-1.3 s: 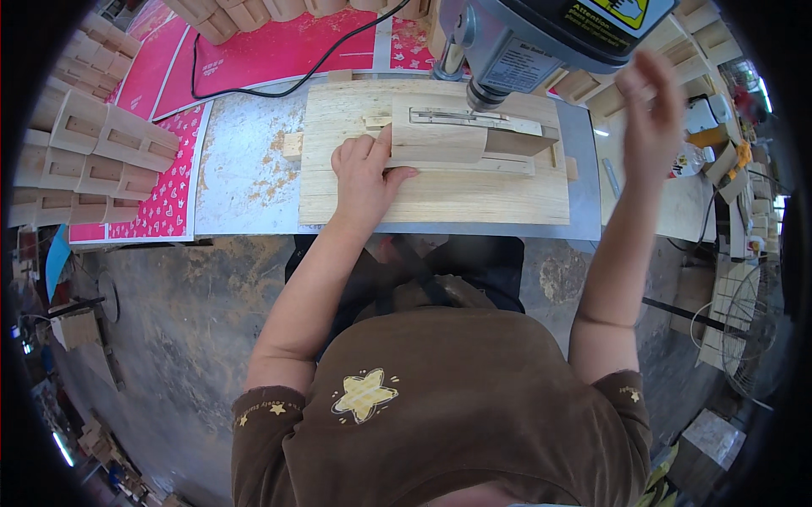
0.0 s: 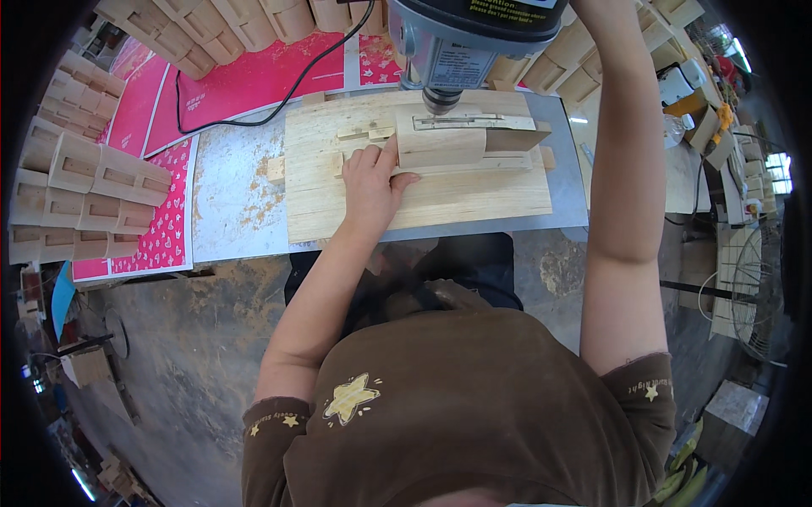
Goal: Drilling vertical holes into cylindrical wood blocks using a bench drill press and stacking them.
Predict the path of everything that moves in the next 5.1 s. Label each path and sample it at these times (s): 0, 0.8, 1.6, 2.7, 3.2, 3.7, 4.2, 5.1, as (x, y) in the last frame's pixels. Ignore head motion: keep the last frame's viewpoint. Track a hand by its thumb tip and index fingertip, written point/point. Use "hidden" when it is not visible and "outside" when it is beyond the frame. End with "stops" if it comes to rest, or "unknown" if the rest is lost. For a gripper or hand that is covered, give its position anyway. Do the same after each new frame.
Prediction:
cylindrical wood block: (441, 138) (437, 140) (329, 172) (432, 156) (409, 141) (409, 147) (407, 148) (441, 143)
wooden drilling jig with metal guide: (510, 132) (505, 132) (483, 150) (484, 150) (476, 134) (481, 134) (479, 135) (500, 134)
drill press feed handle: hidden (547, 70) hidden hidden hidden (581, 33) (527, 90) (529, 90)
left hand: (415, 178)/(395, 134) (409, 180)/(390, 138) (308, 206)/(293, 190) (413, 214)/(385, 166) (388, 186)/(365, 143) (390, 184)/(368, 145) (387, 185)/(367, 149) (411, 180)/(398, 140)
right hand: outside (569, 72)/(557, 74) (499, 162)/(498, 138) (487, 163)/(486, 130) (499, 114)/(508, 81) (596, 1)/outside (524, 123)/(518, 119) (519, 127)/(513, 125)

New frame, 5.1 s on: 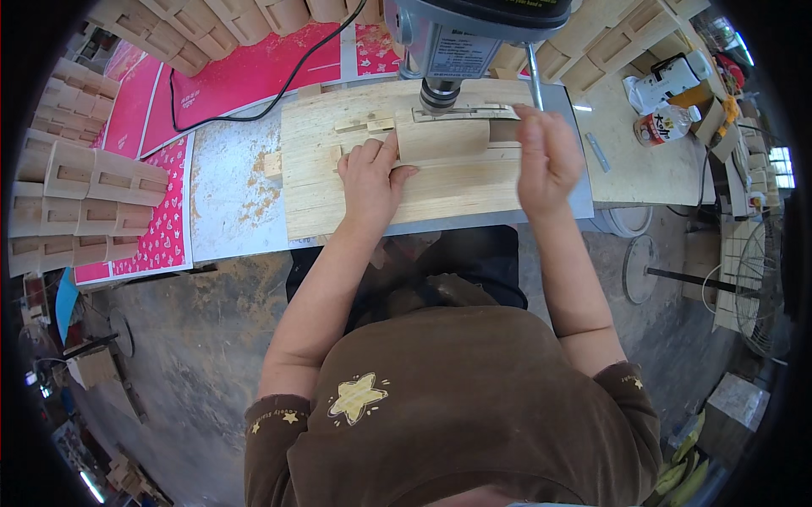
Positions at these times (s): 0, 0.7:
wooden drilling jig with metal guide: (504, 123) (520, 125)
left hand: (412, 171)/(398, 131) (429, 165)/(409, 134)
right hand: (523, 116)/(517, 114) outside

